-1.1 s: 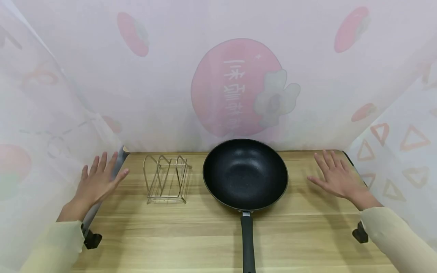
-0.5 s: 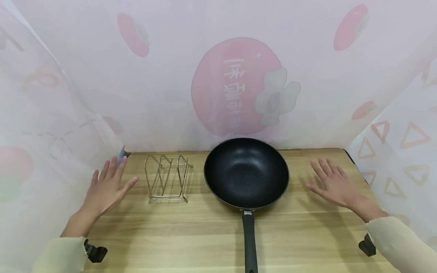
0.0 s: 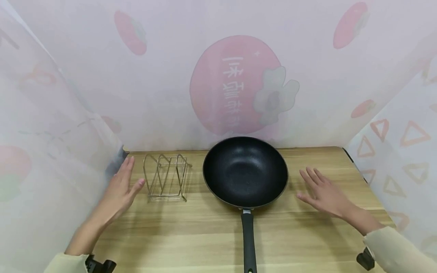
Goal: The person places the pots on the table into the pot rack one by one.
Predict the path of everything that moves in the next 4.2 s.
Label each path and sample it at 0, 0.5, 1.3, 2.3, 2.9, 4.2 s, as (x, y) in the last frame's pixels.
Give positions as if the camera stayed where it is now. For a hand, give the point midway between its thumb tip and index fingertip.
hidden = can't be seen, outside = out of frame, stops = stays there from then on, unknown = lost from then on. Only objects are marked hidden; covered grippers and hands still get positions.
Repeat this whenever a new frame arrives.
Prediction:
left hand: (132, 167) (161, 178) (207, 206) (242, 229) (247, 246) (246, 249)
right hand: (290, 183) (280, 197) (265, 206) (240, 213) (232, 211) (230, 215)

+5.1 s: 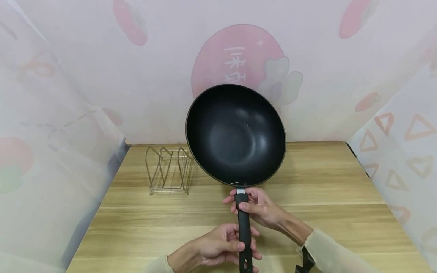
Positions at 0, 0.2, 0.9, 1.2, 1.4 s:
black wok with handle: (236, 139) (234, 133) (224, 122) (218, 121) (212, 122)
left hand: (243, 236) (240, 236) (234, 232) (228, 229) (225, 227)
right hand: (225, 199) (224, 196) (214, 192) (209, 192) (206, 192)

